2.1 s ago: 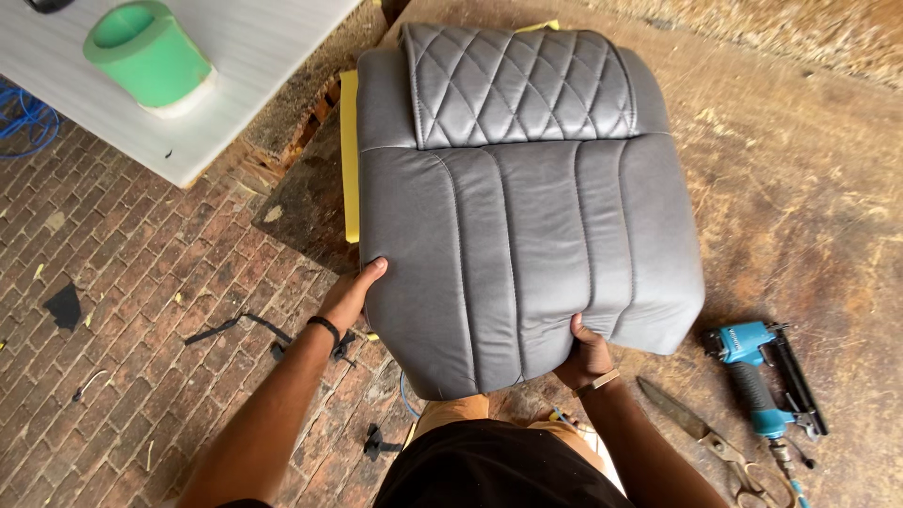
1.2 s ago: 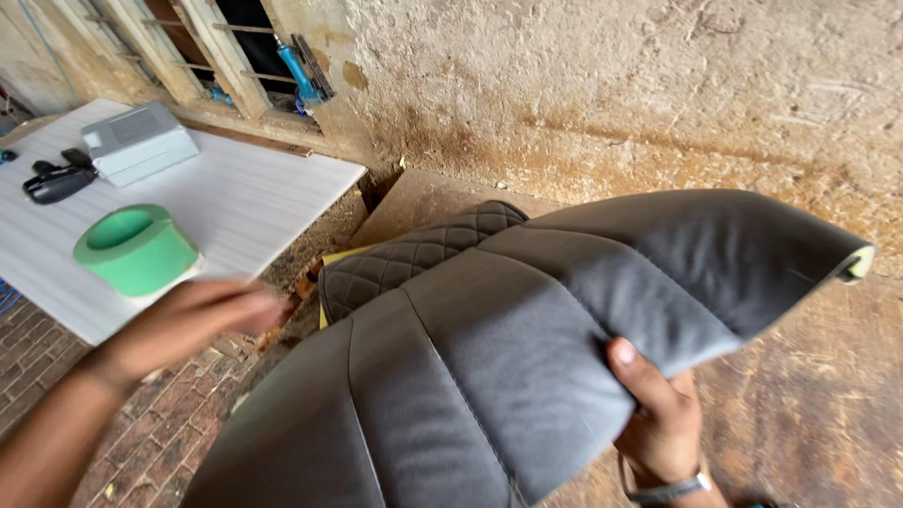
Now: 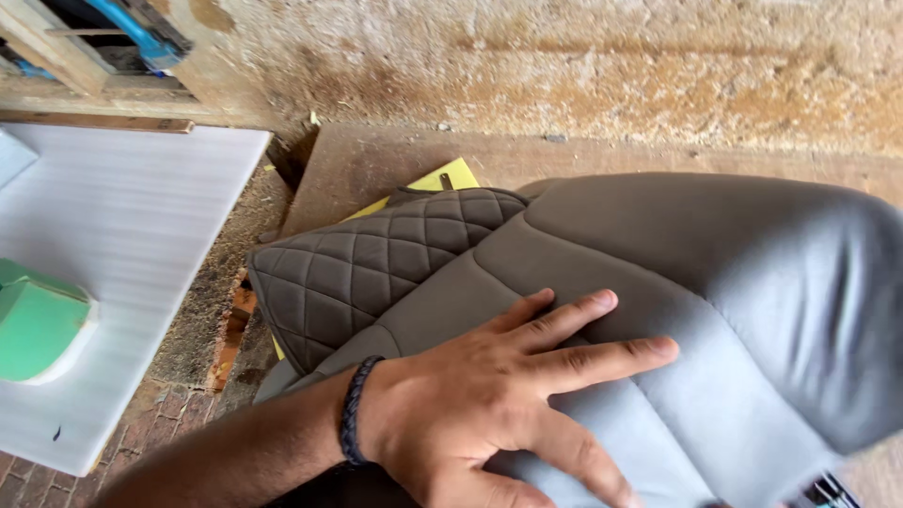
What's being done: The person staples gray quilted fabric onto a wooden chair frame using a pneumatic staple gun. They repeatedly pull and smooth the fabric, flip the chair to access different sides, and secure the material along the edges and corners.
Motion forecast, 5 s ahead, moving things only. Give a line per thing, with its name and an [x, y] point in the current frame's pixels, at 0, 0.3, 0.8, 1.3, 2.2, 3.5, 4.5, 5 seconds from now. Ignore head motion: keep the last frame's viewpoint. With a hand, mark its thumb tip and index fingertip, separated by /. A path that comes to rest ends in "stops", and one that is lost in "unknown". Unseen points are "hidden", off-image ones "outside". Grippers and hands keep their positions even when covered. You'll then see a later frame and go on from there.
gray quilted upholstered chair frame: [550, 289] [536, 305] [388, 233] [388, 215] [381, 214] [375, 243] [364, 234] [378, 329]
blue pneumatic staple gun: [825, 495] [825, 495] hidden hidden hidden [668, 382] [682, 362] [825, 480]
left hand: outside/[618, 496] [541, 467]/[625, 360] [401, 261]/[384, 112] [387, 240]/[394, 138] [417, 162]/[401, 8] [445, 243]/[434, 87] [429, 248]/[442, 94] unknown
right hand: [653, 424]/[622, 356] [611, 410]/[576, 334] [415, 203]/[409, 268] [406, 153]/[406, 211] [388, 175]/[386, 219] [635, 398]/[635, 354] [672, 389]/[678, 347] [789, 495]/[791, 443]

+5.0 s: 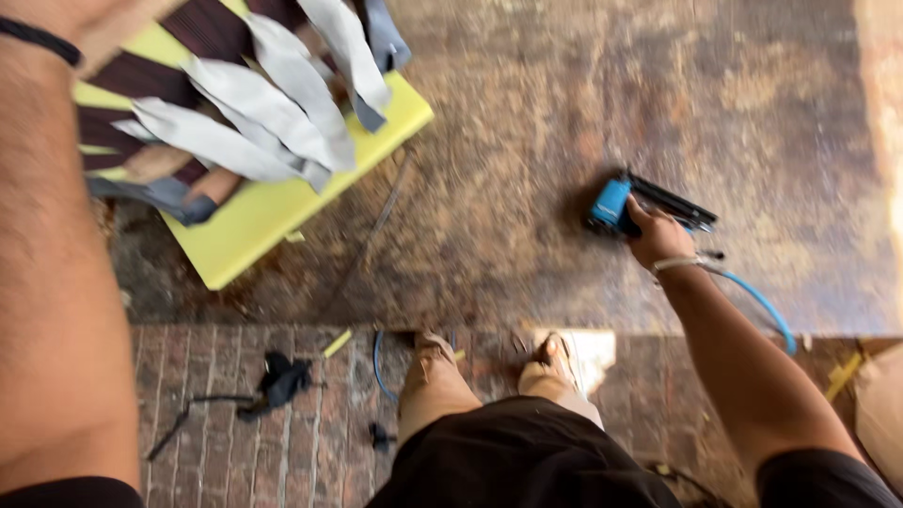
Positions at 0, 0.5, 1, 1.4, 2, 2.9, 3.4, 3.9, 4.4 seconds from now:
gray quilted upholstered chair frame: [178, 151] [222, 240] [334, 175] [301, 181] [301, 181] [301, 181] [301, 181] [286, 149] [283, 140]
blue pneumatic staple gun: [642, 209] [640, 174] stops
large metal scissors: hidden [551, 333] [551, 333] [551, 333] [571, 361] outside [576, 305] [517, 120] [526, 49]
right hand: [629, 239]/[629, 195] [620, 338]/[619, 330] [562, 424]/[562, 414] [568, 386]/[567, 376] [554, 378]/[568, 379] outside/[608, 503] [555, 319]/[572, 318] [524, 143]/[541, 140] [537, 75]/[547, 55]

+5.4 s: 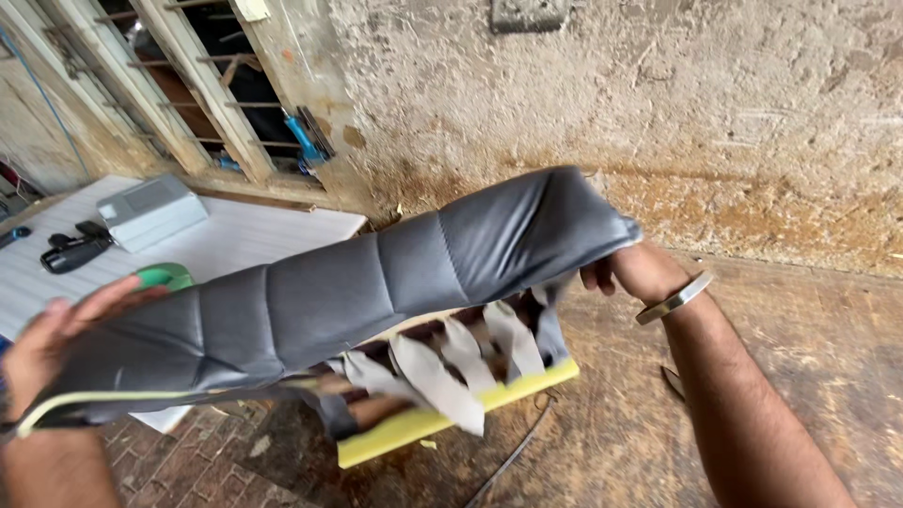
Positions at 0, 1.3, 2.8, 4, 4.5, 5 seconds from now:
gray quilted upholstered chair frame: [367, 317] [408, 288] [496, 304] [431, 280] [402, 284] [398, 283]
blue pneumatic staple gun: hidden hidden hidden outside [656, 379] [631, 270]
left hand: [70, 303]/[146, 290] [594, 250]/[593, 247] [632, 229]/[639, 183] [554, 197]/[588, 136] [583, 221]/[625, 160] [567, 229]/[626, 161]
right hand: [584, 224]/[578, 262] [636, 247]/[630, 240] [643, 274]/[619, 301] outside [634, 410]/[645, 389] [603, 295]/[616, 271]

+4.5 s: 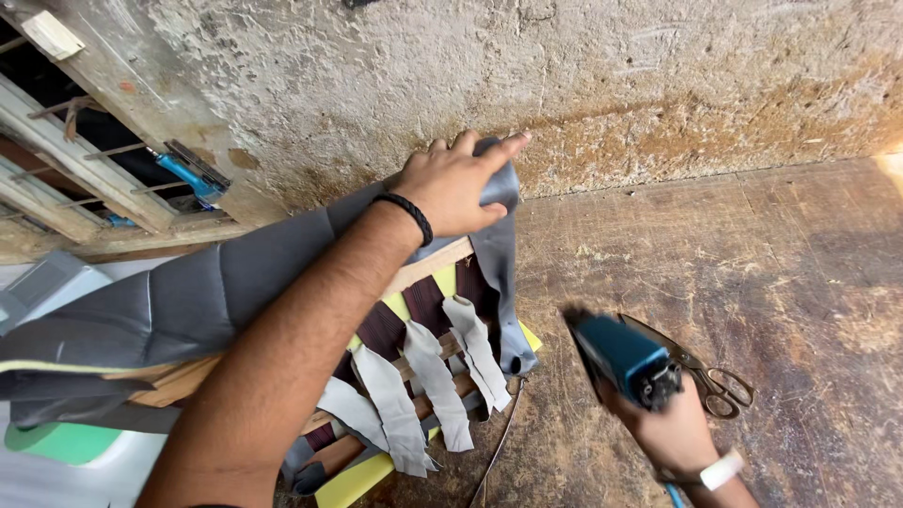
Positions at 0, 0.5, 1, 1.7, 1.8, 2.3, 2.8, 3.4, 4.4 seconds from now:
gray quilted upholstered chair frame: [332, 332] [322, 334] [326, 338] [316, 344] [321, 346] [307, 343] [274, 376] [123, 397] [80, 379]
blue pneumatic staple gun: [621, 360] [559, 265] [551, 294] [482, 304] [485, 296] [557, 377] [544, 401] stops
left hand: [499, 215]/[524, 136] [483, 231]/[523, 140] [429, 182]/[425, 151] [431, 236]/[427, 168] [430, 224]/[427, 164] [292, 227]/[287, 200] outside/[26, 333] [60, 384]/[42, 361] [67, 442]/[64, 413]
right hand: [608, 397]/[614, 369] [541, 294]/[548, 263] [527, 323]/[535, 288] [464, 322]/[470, 313] [468, 319]/[473, 310] [550, 405]/[555, 369] [287, 368]/[258, 298] [59, 418]/[9, 386] outside/[66, 491]

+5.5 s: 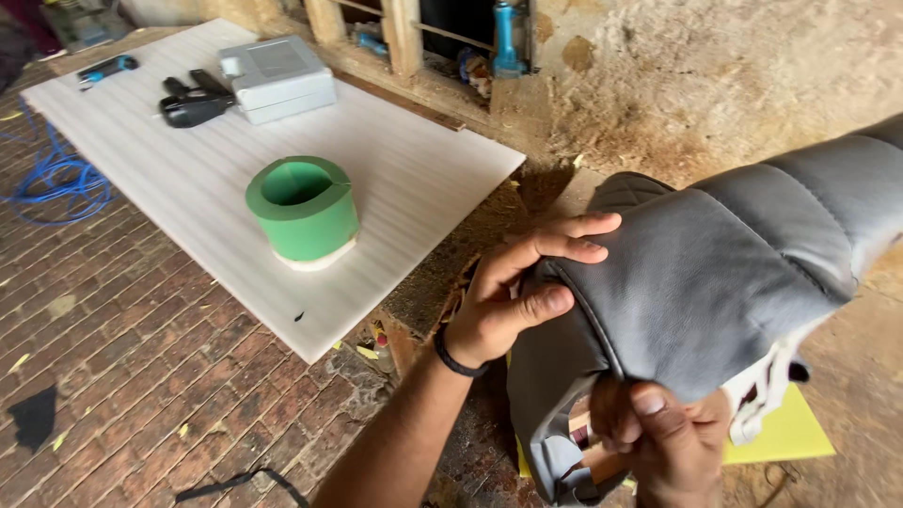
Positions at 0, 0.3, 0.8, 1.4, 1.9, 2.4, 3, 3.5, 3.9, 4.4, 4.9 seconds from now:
gray quilted upholstered chair frame: [691, 310] [705, 302] [662, 339] [664, 327] [694, 307] [694, 317] [766, 330] [851, 393] [862, 395] [838, 390] [889, 400]
blue pneumatic staple gun: outside outside outside outside outside outside outside outside outside [727, 500] outside
left hand: [564, 304]/[592, 261] [593, 313]/[612, 217] [601, 311]/[610, 254] [574, 378]/[585, 313] [589, 354]/[583, 307] [559, 310]/[540, 231] [602, 341]/[564, 253] [633, 368]/[622, 271] [626, 375]/[630, 285] [600, 375]/[610, 290] [676, 336]/[620, 257]
right hand: [650, 397]/[631, 427] [730, 367]/[741, 338] [651, 328]/[659, 309] [642, 451]/[617, 390] [666, 369]/[597, 394] [593, 361]/[570, 378] [671, 437]/[678, 438] unknown

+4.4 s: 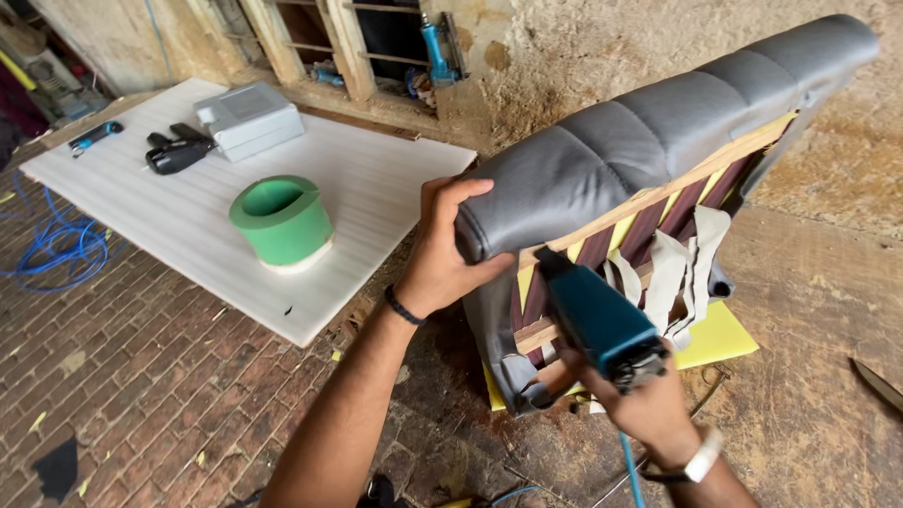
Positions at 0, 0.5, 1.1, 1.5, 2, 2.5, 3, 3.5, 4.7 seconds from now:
gray quilted upholstered chair frame: [635, 219] [673, 222] [715, 217] [713, 202] [681, 213] [666, 224] [666, 222] [670, 221] [646, 236]
blue pneumatic staple gun: [600, 322] [710, 427] hidden hidden hidden [702, 443] [712, 403] [716, 236] [824, 489]
left hand: [503, 257]/[482, 183] [516, 195]/[492, 166] [579, 133]/[562, 148] [652, 187]/[647, 126] [621, 213]/[665, 129] [609, 207]/[666, 115] [615, 205]/[671, 113] [624, 210]/[673, 111] [622, 179]/[627, 101]
right hand: [576, 367]/[580, 341] [674, 408]/[686, 409] [684, 189]/[654, 196] [654, 208]/[637, 194] [593, 300]/[586, 307] [687, 470]/[718, 421] [684, 412]/[697, 405] [673, 269]/[682, 234] [718, 483]/[702, 460]

